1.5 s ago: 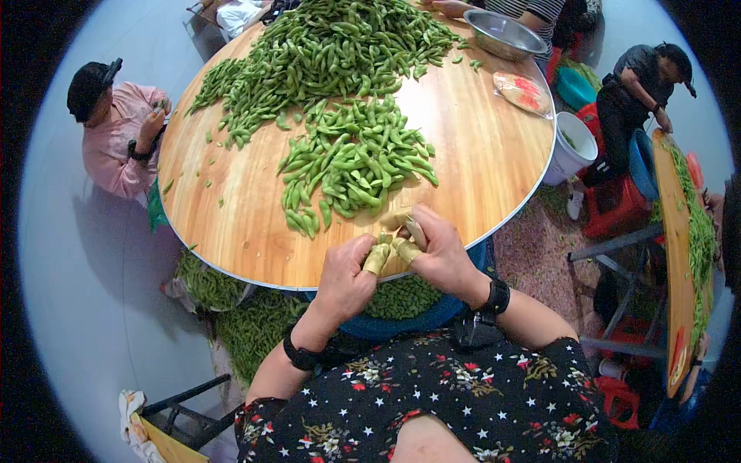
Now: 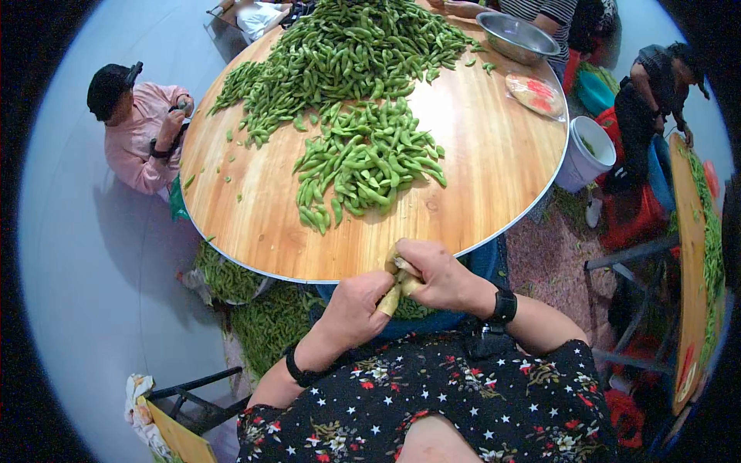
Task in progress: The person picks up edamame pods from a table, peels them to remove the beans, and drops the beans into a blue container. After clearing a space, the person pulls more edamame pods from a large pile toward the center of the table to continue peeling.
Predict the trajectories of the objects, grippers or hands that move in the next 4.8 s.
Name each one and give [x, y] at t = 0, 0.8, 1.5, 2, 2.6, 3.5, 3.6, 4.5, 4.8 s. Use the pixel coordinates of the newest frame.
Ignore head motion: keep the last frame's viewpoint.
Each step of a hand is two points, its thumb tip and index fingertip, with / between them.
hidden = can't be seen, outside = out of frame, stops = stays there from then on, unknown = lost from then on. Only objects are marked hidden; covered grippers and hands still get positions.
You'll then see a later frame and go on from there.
small paring knife: [405, 266] [412, 220] [411, 234] [412, 247] [411, 237] hidden hidden [420, 230] [414, 234]
green edamame pod: hidden hidden [395, 219] [395, 239] [398, 226] [400, 241] [398, 247] hidden hidden
green edamame pod: hidden hidden hidden hidden hidden hidden hidden [399, 199] [400, 219]
left hand: [395, 293]/[385, 293] [366, 208]/[369, 198] [385, 237]/[389, 209] [379, 244]/[396, 229] [383, 246]/[385, 222] [391, 261]/[395, 238] [385, 267]/[388, 247] [385, 211]/[391, 194] [389, 236]/[396, 210]
right hand: [402, 278]/[398, 267] [410, 232]/[402, 226] [408, 240]/[394, 226] [411, 243]/[394, 241] [406, 229]/[398, 236] [401, 238]/[407, 230] [404, 241]/[407, 233] [419, 229]/[404, 218] [412, 232]/[397, 230]

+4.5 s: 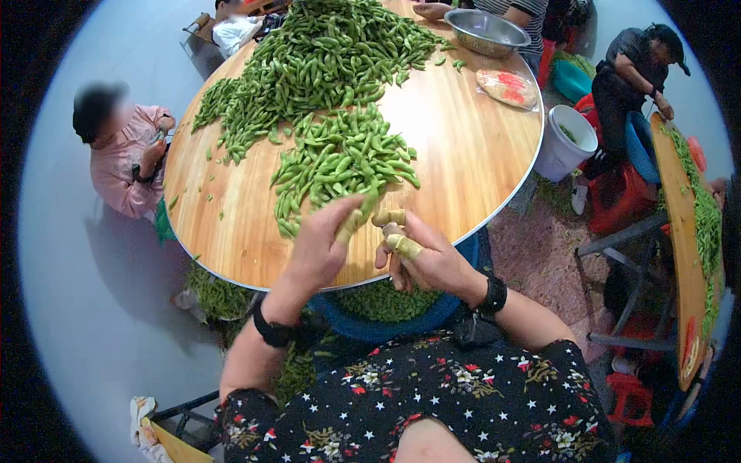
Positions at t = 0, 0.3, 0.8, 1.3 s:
small paring knife: [393, 233] [387, 237] [384, 249] [380, 247]
green edamame pod: [369, 204] [372, 223] [367, 240] [367, 236]
left hand: [357, 217]/[362, 200] [363, 241]/[368, 215] [355, 250]/[369, 227] [369, 257]/[360, 236]
right hand: [391, 232]/[376, 222] [384, 235]/[371, 235] [381, 241]/[368, 244] [378, 244]/[370, 251]

